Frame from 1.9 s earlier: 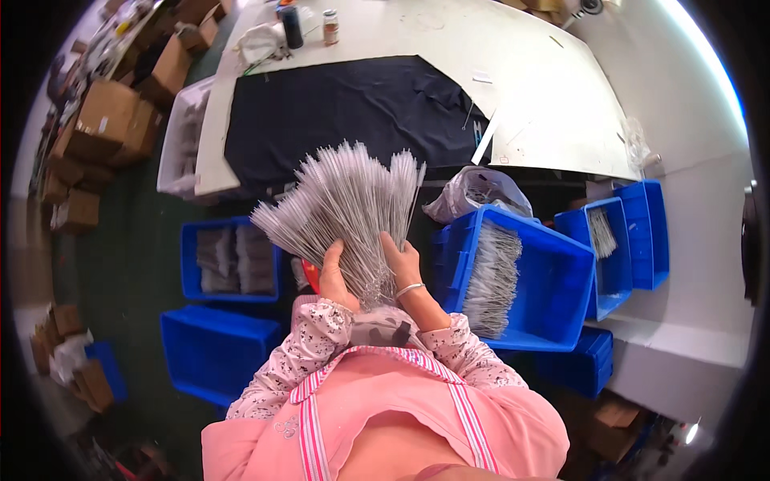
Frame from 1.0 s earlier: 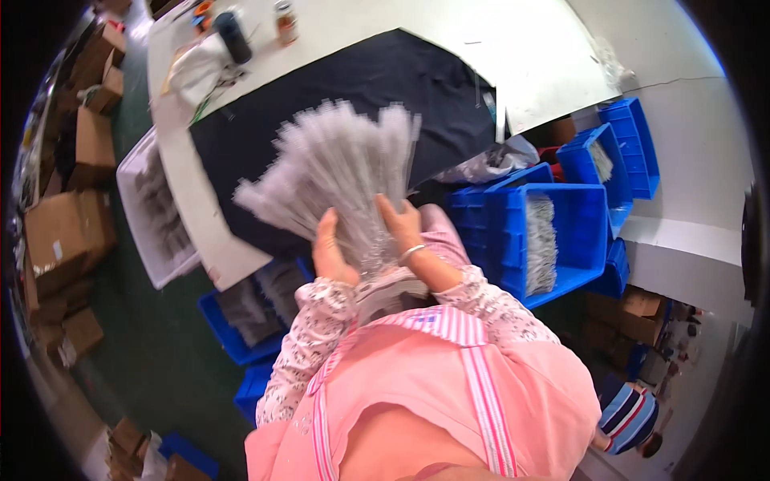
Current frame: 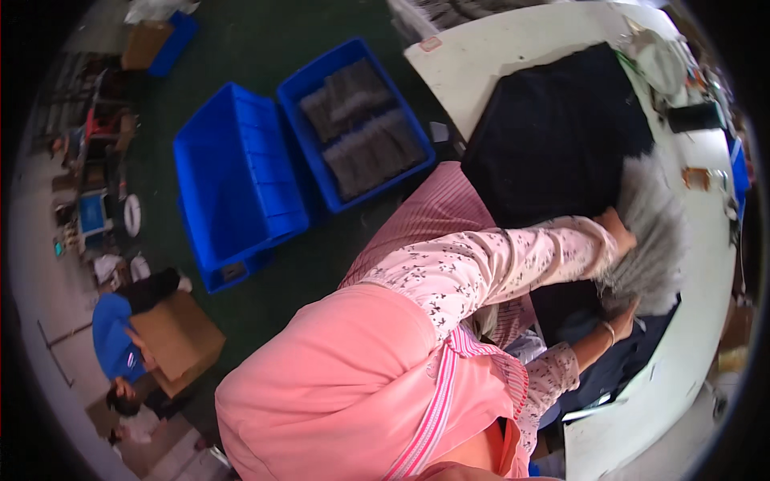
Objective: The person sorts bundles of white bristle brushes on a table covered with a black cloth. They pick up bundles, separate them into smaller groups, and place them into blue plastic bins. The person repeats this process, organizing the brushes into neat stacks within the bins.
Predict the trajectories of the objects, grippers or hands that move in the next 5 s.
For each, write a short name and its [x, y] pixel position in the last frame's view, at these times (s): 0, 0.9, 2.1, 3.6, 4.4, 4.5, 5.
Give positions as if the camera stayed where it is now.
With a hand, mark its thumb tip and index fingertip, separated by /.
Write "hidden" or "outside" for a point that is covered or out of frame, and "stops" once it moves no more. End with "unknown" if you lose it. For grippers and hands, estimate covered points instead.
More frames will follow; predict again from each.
large bunch of white bristle brushes: [647, 238] [650, 261] [653, 289] stops
small bundle of white bristle brushes: hidden hidden [624, 183] [626, 166] [555, 260] [554, 270] [614, 190]
left hand: [628, 241]/[610, 218] [622, 214]/[622, 218] [613, 206]/[614, 209] [622, 187]/[609, 176] [540, 294]/[539, 283] [567, 290]/[543, 293] [637, 233]/[644, 209]
right hand: [640, 298]/[624, 300] [624, 230]/[636, 224] [613, 228]/[621, 218] [587, 218]/[612, 199] [555, 252]/[568, 228] [546, 258]/[563, 245] [588, 192]/[611, 152]

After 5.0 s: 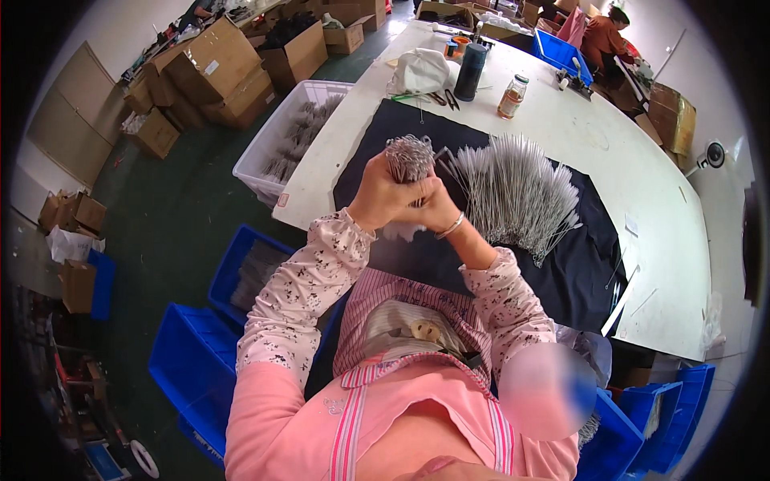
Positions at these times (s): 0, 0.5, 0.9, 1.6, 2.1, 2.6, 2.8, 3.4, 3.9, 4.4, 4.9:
small bundle of white bristle brushes: [409, 180] [404, 203] [406, 195] [425, 240] [419, 230] [408, 223] [410, 223] [409, 221] [415, 218] [415, 223] [426, 223]
left hand: [436, 182]/[427, 168] [418, 184]/[413, 153] [415, 171]/[419, 145] [431, 311]/[436, 315] [424, 295]/[419, 267] [412, 288]/[409, 271] [415, 282]/[409, 263] [416, 275]/[402, 257] [418, 276]/[399, 252] [421, 277]/[398, 256] [421, 275]/[392, 263]
right hand: [402, 198]/[398, 165] [375, 181]/[367, 159] [380, 161]/[373, 147] [424, 253]/[404, 253] [399, 266]/[394, 242] [427, 232]/[422, 233] [427, 230]/[426, 229] [424, 228]/[420, 221] [417, 230]/[411, 222] [420, 230]/[409, 223] [432, 231]/[420, 223]

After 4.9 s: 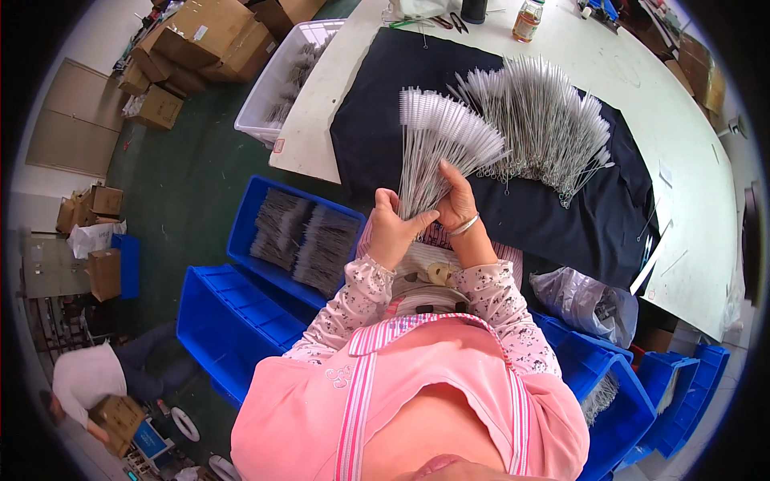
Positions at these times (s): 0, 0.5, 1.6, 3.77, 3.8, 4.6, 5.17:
small bundle of white bristle brushes: [433, 154] [431, 172] [378, 95] stops
left hand: [432, 214]/[400, 201] [433, 245]/[426, 211] [386, 122]/[343, 109] [494, 109]/[495, 106] [495, 109]/[496, 107] [486, 107]/[485, 104] [485, 110]/[476, 102]
right hand: [442, 163]/[428, 154] [424, 181]/[406, 168] [516, 125]/[513, 114] [511, 126]/[508, 116] [511, 126]/[508, 117] [502, 135]/[493, 118] [490, 143]/[487, 128]

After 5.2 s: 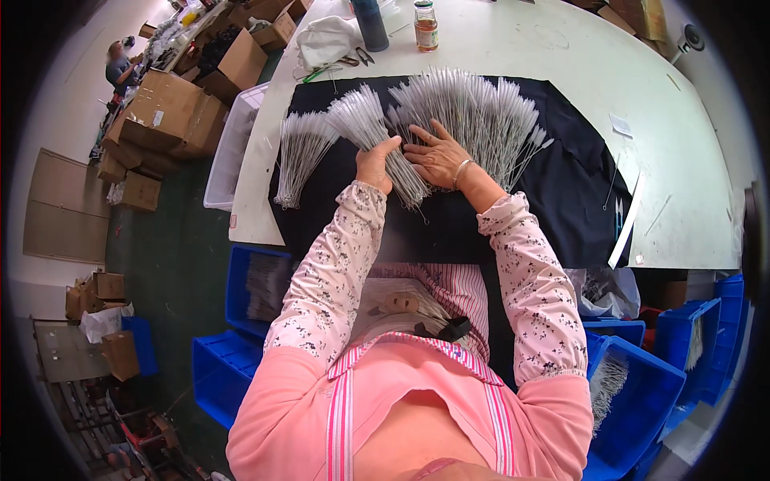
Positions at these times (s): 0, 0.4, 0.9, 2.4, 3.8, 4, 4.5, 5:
small bundle of white bristle brushes: [380, 144] [328, 161] [352, 181] [339, 185] [341, 202] [338, 204] [327, 201] [325, 201]
left hand: [395, 138]/[387, 132] [349, 150]/[338, 138] [361, 168]/[361, 169] [361, 161]/[340, 129] [368, 274]/[355, 232] [371, 267]/[361, 239] [365, 260]/[356, 246] [360, 258]/[351, 240]
right hand: [412, 167]/[409, 152] [412, 162]/[414, 145] [381, 228]/[388, 193] [293, 162]/[292, 151] [330, 251]/[327, 235] [332, 239]/[328, 224] [354, 207]/[351, 208] [350, 209]/[343, 209]

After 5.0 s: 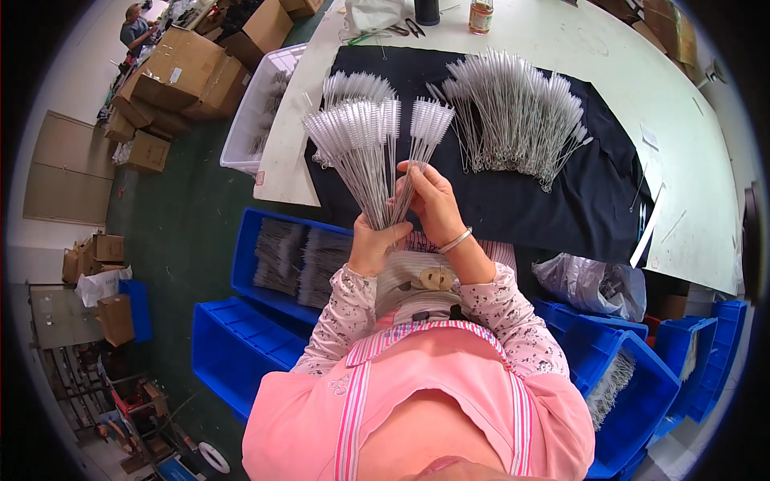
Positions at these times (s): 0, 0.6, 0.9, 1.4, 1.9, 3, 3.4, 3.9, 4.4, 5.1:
small bundle of white bristle brushes: [349, 94] [349, 94] [349, 94] [349, 94] [349, 94] [349, 94] [349, 94] [349, 94] [326, 107] [309, 161]
small bundle of white bristle brushes: [379, 162] [389, 164] [395, 167] [399, 165] [409, 165] [421, 173] [424, 168] [441, 181] [442, 183] [420, 155]
left hand: [408, 226]/[399, 206] [411, 227]/[398, 205] [416, 224]/[396, 201] [420, 220]/[396, 198] [421, 216]/[399, 207] [403, 205]/[398, 209] [438, 225]/[408, 207] [375, 147]/[336, 142] [352, 133]/[328, 117] [387, 183]/[377, 171]
right hand: [409, 172]/[399, 172] [398, 183]/[398, 180] [403, 181]/[401, 179] [416, 178]/[407, 172] [430, 174]/[408, 164] [431, 178]/[417, 172] [434, 175]/[410, 167] [430, 187]/[421, 169] [431, 189]/[423, 175] [404, 152]/[404, 159]

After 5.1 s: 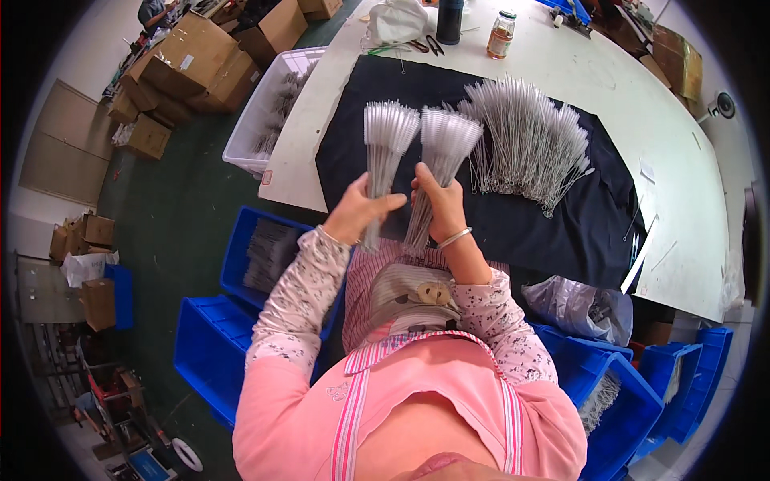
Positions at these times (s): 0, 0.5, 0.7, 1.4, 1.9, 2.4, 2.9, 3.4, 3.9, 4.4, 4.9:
small bundle of white bristle brushes: [383, 166] [383, 182] [384, 192] [329, 183] [315, 189] [316, 181] [294, 189] [289, 276] [266, 330] [249, 299] [248, 287]
small bundle of white bristle brushes: [436, 172] [434, 179] [414, 190] [370, 157] [339, 169] [343, 161] [326, 168] [333, 236] [314, 296] [268, 296] [261, 289]
left hand: [402, 195]/[392, 183] [420, 209]/[414, 194] [426, 221]/[419, 194] [402, 169]/[417, 161] [339, 137]/[353, 135] [351, 128]/[359, 128] [317, 171]/[372, 161] [347, 238]/[325, 187] [293, 281]/[294, 266] [262, 284]/[264, 289] [257, 280]/[253, 294]
right hand: [421, 167]/[419, 174] [426, 180]/[419, 181] [440, 186]/[416, 179] [395, 227]/[408, 167] [323, 147]/[324, 142] [326, 173]/[315, 141] [312, 128]/[310, 127] [277, 182]/[276, 177] [249, 265]/[257, 251] [277, 217]/[277, 208] [282, 214]/[277, 208]

